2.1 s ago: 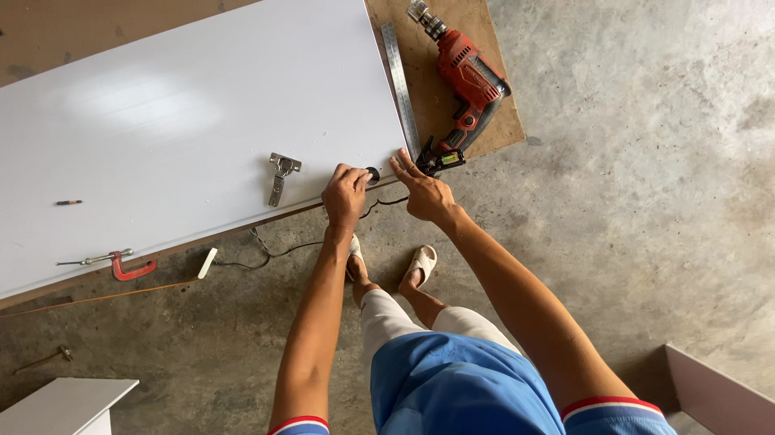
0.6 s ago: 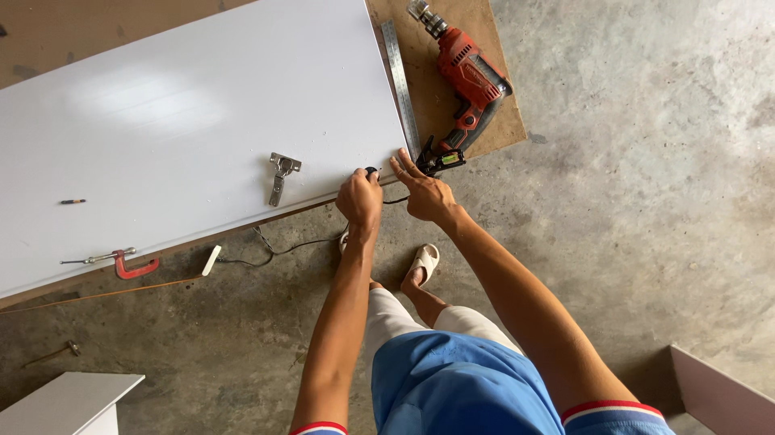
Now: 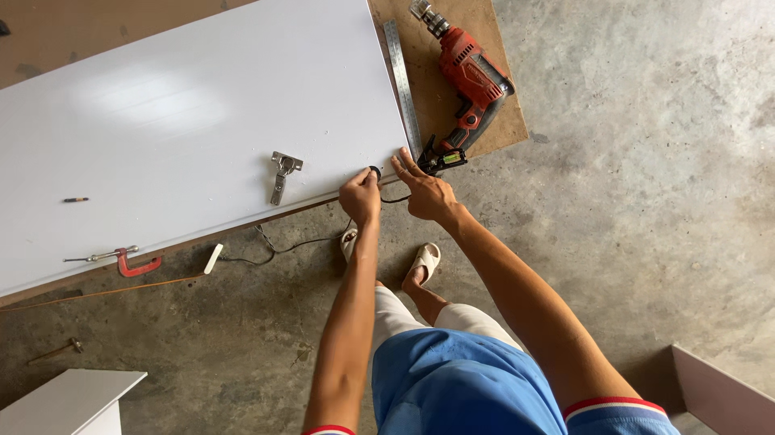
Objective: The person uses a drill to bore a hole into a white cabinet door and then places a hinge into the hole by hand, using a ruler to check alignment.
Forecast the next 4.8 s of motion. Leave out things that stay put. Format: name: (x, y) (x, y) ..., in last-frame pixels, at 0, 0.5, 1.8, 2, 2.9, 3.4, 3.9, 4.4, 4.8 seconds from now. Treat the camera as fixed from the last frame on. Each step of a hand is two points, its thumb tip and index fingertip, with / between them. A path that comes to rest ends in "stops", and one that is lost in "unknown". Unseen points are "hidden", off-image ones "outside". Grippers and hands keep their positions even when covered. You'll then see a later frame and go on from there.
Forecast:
small dark scraping tool: (374, 173) (374, 171) hidden hidden hidden (313, 197) stops
left hand: (374, 174)/(369, 169) (378, 173)/(376, 170) (389, 184)/(390, 174) (382, 190)/(384, 174) (324, 212)/(330, 185) stops
right hand: (415, 207)/(391, 164) (413, 208)/(391, 164) (418, 207)/(390, 165) (415, 208)/(388, 167) (356, 196)/(360, 178) (364, 208)/(369, 184) (363, 211)/(364, 188) stops

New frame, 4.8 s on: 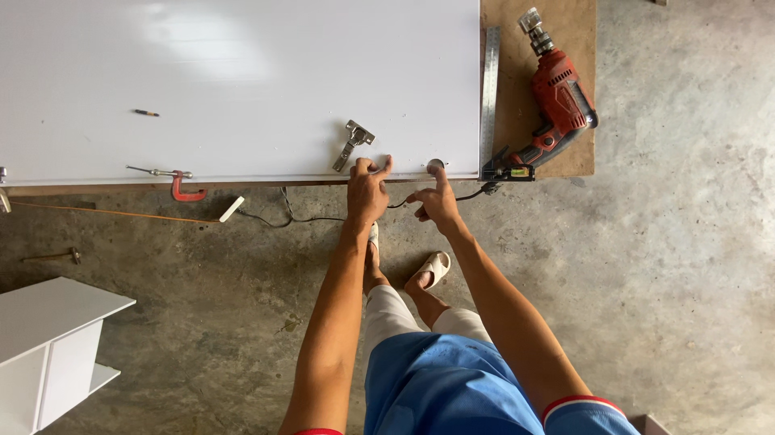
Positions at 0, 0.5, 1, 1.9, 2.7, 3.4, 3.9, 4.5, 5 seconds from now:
left hand: (384, 187)/(397, 159) (393, 190)/(405, 162) (318, 132)/(326, 144) unknown
right hand: (417, 195)/(427, 172) (426, 172)/(435, 164) (435, 177)/(439, 181) (431, 192)/(442, 181) (486, 169)/(499, 150) (481, 171)/(493, 152) (484, 170)/(494, 151) (484, 173)/(492, 153) (515, 168)/(532, 150)

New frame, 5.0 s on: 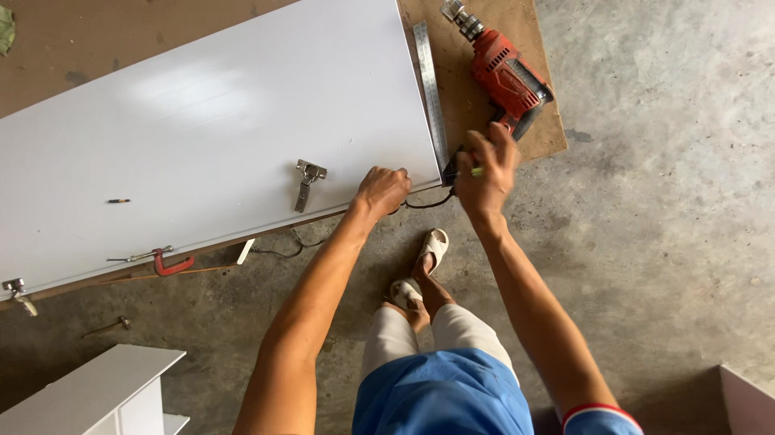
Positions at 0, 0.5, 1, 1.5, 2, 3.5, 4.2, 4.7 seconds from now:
steel combination square ruler: (432, 100) (432, 100) (432, 100) (426, 94) (447, 95) (466, 150) stops
small black plastic piece: hidden (373, 188) (300, 185) (228, 183) stops
left hand: (397, 191)/(402, 194) (379, 196)/(380, 203) (330, 214)/(334, 201) (248, 190)/(218, 179) (382, 218)/(366, 187) (372, 190)/(373, 199) stops
right hand: (466, 162)/(475, 140) (522, 139)/(565, 114) (520, 139)/(561, 111) (425, 112)/(447, 94) (446, 114)/(448, 98) (454, 174)/(455, 173) (443, 186)/(442, 182) (450, 181)/(436, 176)

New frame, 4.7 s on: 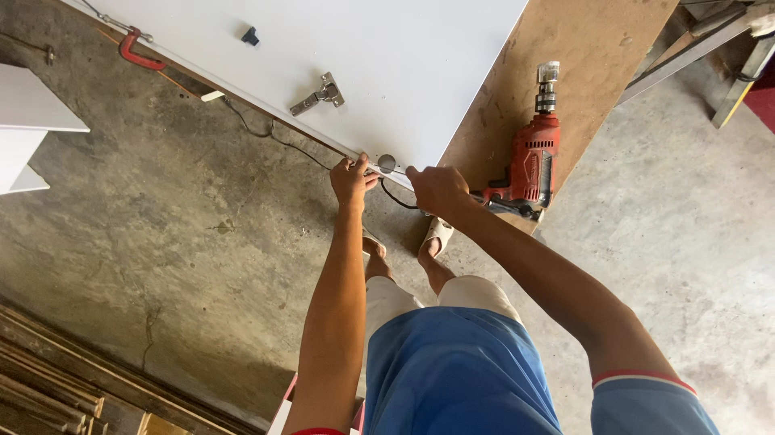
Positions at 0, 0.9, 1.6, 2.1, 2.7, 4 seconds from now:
steel combination square ruler: (458, 191) (450, 207) (459, 191) (466, 182) (469, 162) (461, 186)
right hand: (426, 200)/(420, 187) (427, 202)/(425, 199) (424, 193)/(419, 189) (425, 189)/(421, 187) (421, 173)/(431, 178) (423, 191)/(423, 187)

